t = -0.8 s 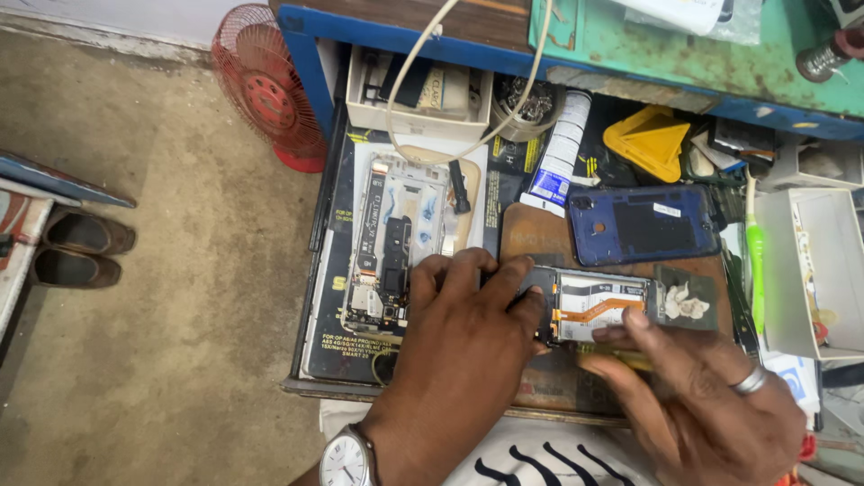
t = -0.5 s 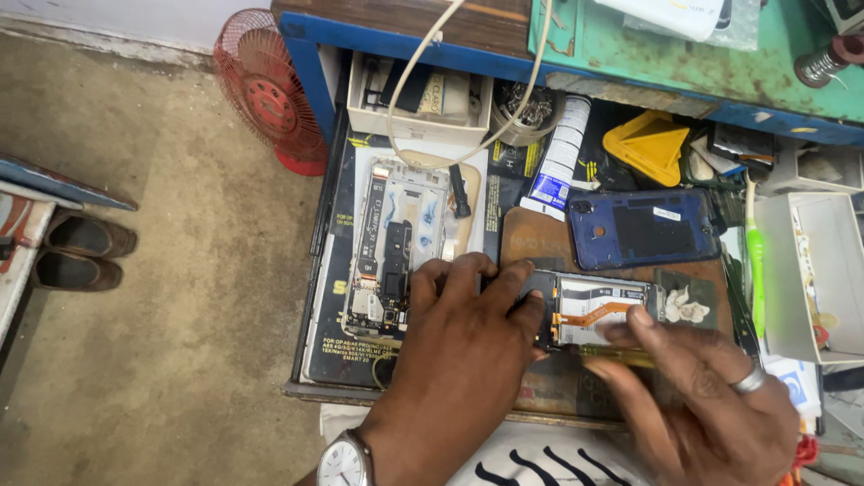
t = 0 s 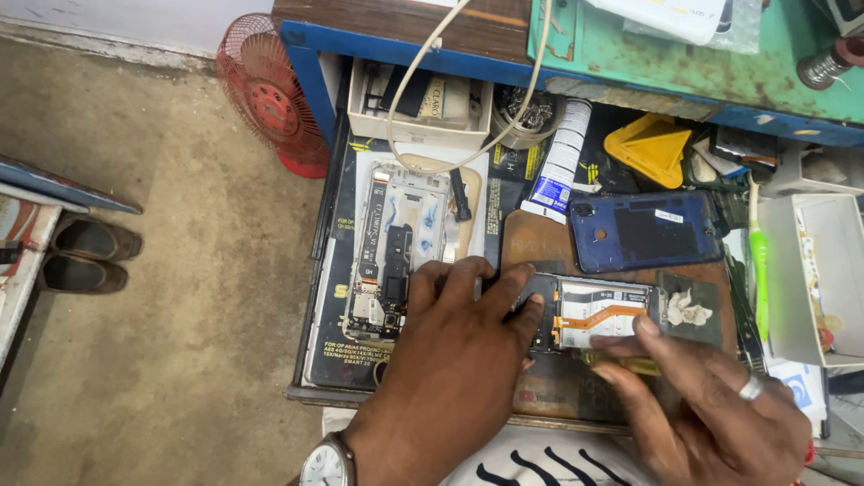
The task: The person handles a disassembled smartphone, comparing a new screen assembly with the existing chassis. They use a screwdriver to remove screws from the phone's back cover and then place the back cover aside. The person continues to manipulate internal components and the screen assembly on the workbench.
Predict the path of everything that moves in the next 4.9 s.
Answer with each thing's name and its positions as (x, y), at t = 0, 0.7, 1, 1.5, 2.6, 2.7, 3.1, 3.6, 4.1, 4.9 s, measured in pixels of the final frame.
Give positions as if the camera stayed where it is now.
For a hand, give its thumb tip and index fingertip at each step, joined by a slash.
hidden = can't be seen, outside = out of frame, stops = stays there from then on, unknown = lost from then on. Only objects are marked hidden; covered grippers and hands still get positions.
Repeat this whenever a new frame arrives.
yellow-green screwdriver: (621, 362) (626, 313) (660, 253) (621, 255) (578, 315) (581, 315) (696, 272) (639, 284) (629, 284) (615, 269)
left hand: (516, 362)/(526, 308) (538, 368)/(531, 316) (537, 369)/(537, 308) (550, 364)/(531, 305) (546, 362)/(535, 287) (550, 361)/(535, 284) (551, 348)/(538, 302) (548, 341)/(535, 311) (549, 350)/(535, 309) (548, 353)/(533, 289)
right hand: (605, 369)/(634, 302) (633, 324)/(661, 253) (633, 262)/(639, 247) (609, 277)/(625, 252) (568, 328)/(561, 289) (572, 327)/(564, 288) (657, 272)/(659, 243) (614, 302)/(674, 242) (608, 303)/(665, 244) (592, 290)/(637, 210)

